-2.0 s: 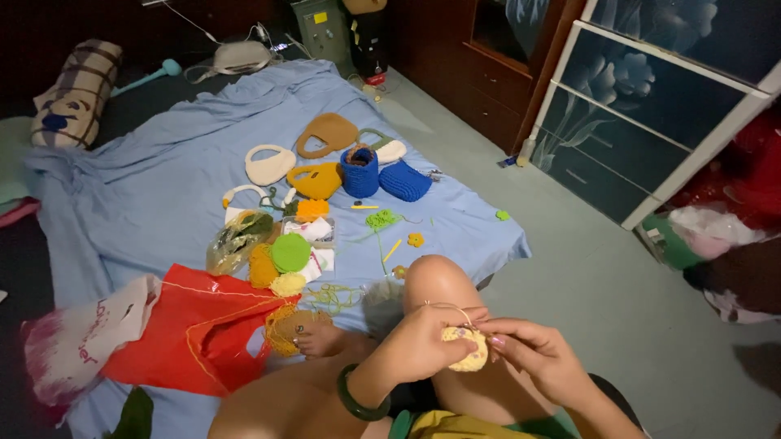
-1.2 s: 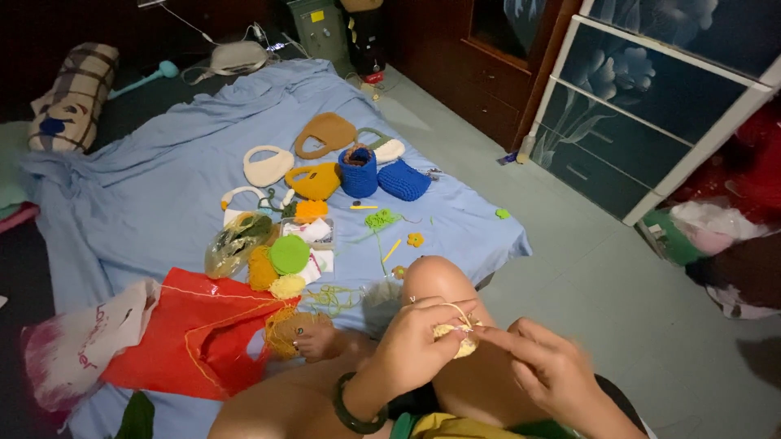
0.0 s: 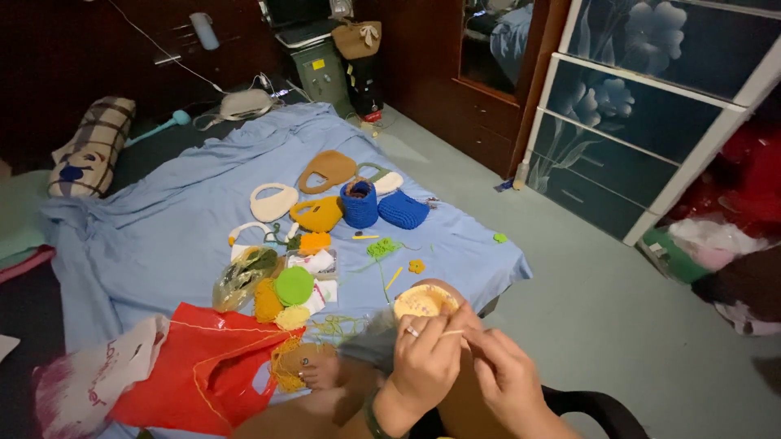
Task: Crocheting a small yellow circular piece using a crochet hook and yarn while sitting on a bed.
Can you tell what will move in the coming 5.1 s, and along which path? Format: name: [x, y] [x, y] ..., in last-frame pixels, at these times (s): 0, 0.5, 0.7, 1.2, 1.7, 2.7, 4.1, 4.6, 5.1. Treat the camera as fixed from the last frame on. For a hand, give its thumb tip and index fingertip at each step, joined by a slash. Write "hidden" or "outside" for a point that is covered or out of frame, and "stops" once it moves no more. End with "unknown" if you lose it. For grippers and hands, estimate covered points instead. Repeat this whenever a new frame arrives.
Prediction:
small pale yellow crocheted piece: [426, 305] [421, 302] [424, 299] [456, 319] [452, 338] [450, 356] [466, 354] [460, 323] [465, 323]
yellow-handled crochet hook: [473, 340] [466, 329] [469, 329] [476, 332] [483, 340] [485, 349] [492, 346] [487, 329] [494, 328]
left hand: [454, 326]/[465, 306] [442, 318]/[452, 296] [446, 319]/[453, 294] [458, 323]/[444, 288] [448, 335]/[442, 344] [443, 339]/[451, 327] [471, 352]/[447, 359] [472, 345]/[472, 351] [469, 335]/[465, 344]
right hand: [482, 354]/[464, 334] [478, 346]/[458, 321] [472, 338]/[457, 320] [478, 337]/[469, 328] [490, 346]/[473, 340] [493, 354]/[473, 345] [497, 347]/[483, 340] [489, 330]/[474, 328] [479, 337]/[470, 321]

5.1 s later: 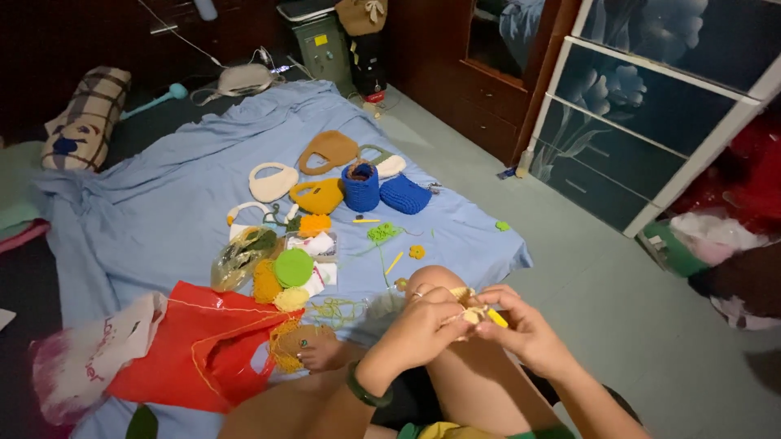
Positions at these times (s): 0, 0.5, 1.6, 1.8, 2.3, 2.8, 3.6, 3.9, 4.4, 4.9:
small pale yellow crocheted piece: [465, 310] [459, 325] [458, 335] [463, 330] [455, 327] [454, 337] [462, 350] [477, 353] [471, 338] [462, 354]
yellow-handled crochet hook: [494, 316] [488, 325] [491, 335] [492, 325] [483, 322] [491, 331] [492, 321] [497, 311] [506, 329] [495, 337]
left hand: [469, 322]/[465, 330] [445, 300]/[449, 305] [473, 336]/[477, 303] [470, 320]/[481, 300] [464, 315]/[462, 281] [456, 323]/[467, 295] [475, 347]/[473, 343] [479, 351]/[474, 361] [462, 324]/[470, 319] [436, 320]/[430, 326]
right hand: [479, 324]/[470, 308] [466, 335]/[471, 337] [479, 340]/[471, 334] [491, 330]/[491, 326] [487, 331]/[484, 326] [494, 338]/[491, 334] [469, 324]/[491, 341] [478, 313]/[498, 336] [477, 338]/[485, 336] [482, 349]/[486, 358]

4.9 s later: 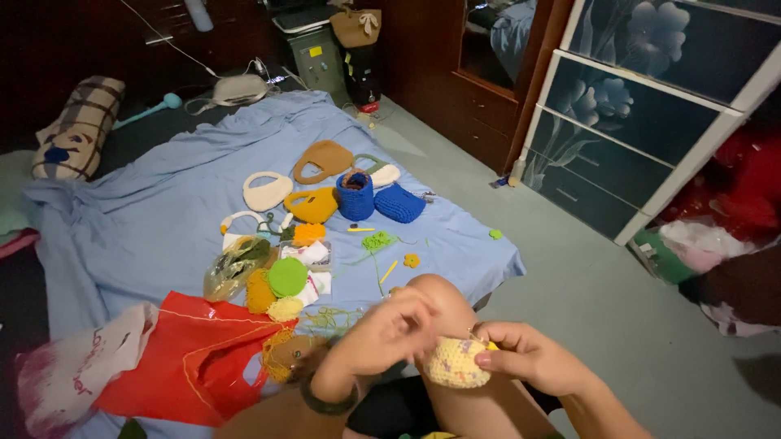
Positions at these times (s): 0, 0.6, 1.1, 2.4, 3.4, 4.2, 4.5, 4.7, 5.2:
small pale yellow crocheted piece: [456, 362] [457, 343] [453, 343] [453, 356] [445, 346] [431, 310] [441, 302] [456, 318] [451, 324]
yellow-handled crochet hook: [489, 345] [485, 334] [486, 334] [485, 343] [493, 343] [481, 332] [481, 326] [482, 327] [492, 332]
left hand: [431, 329]/[424, 334] [464, 338]/[472, 316] [463, 343]/[470, 328] [455, 341]/[469, 325] [450, 340]/[461, 335] [453, 331]/[466, 322] [458, 324]/[468, 297] [464, 323]/[461, 293] [448, 326]/[461, 315]
right hand: [476, 357]/[481, 366] [478, 337]/[474, 327] [488, 343]/[470, 321] [492, 345]/[467, 337] [512, 349]/[473, 335] [497, 346]/[473, 323] [486, 333]/[474, 321] [485, 335]/[475, 321] [508, 346]/[473, 324]

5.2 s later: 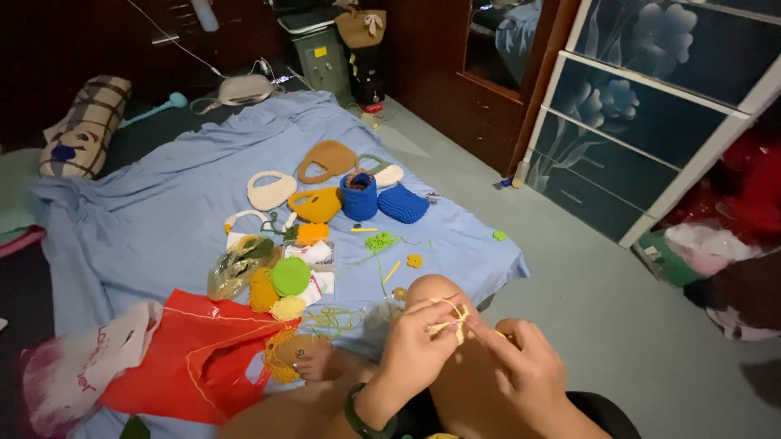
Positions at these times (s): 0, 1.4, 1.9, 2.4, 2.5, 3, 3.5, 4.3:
small pale yellow crocheted piece: [451, 324] [460, 331] [457, 348] [451, 378] [447, 382] [456, 378] [459, 363] [431, 315]
yellow-handled crochet hook: [493, 333] [490, 338] [488, 340] [493, 355] [493, 357] [491, 361] [492, 353] [486, 344]
left hand: [449, 327]/[462, 315] [467, 338]/[477, 315] [472, 336]/[468, 289] [466, 364]/[477, 317] [463, 367]/[479, 325] [469, 369]/[482, 331] [462, 363]/[479, 330] [458, 344]/[476, 308]
right hand: [509, 347]/[474, 325] [504, 348]/[477, 329] [491, 347]/[478, 330] [504, 361]/[489, 356] [505, 362]/[488, 357] [495, 368]/[476, 351] [502, 356]/[479, 346] [502, 353]/[478, 339]

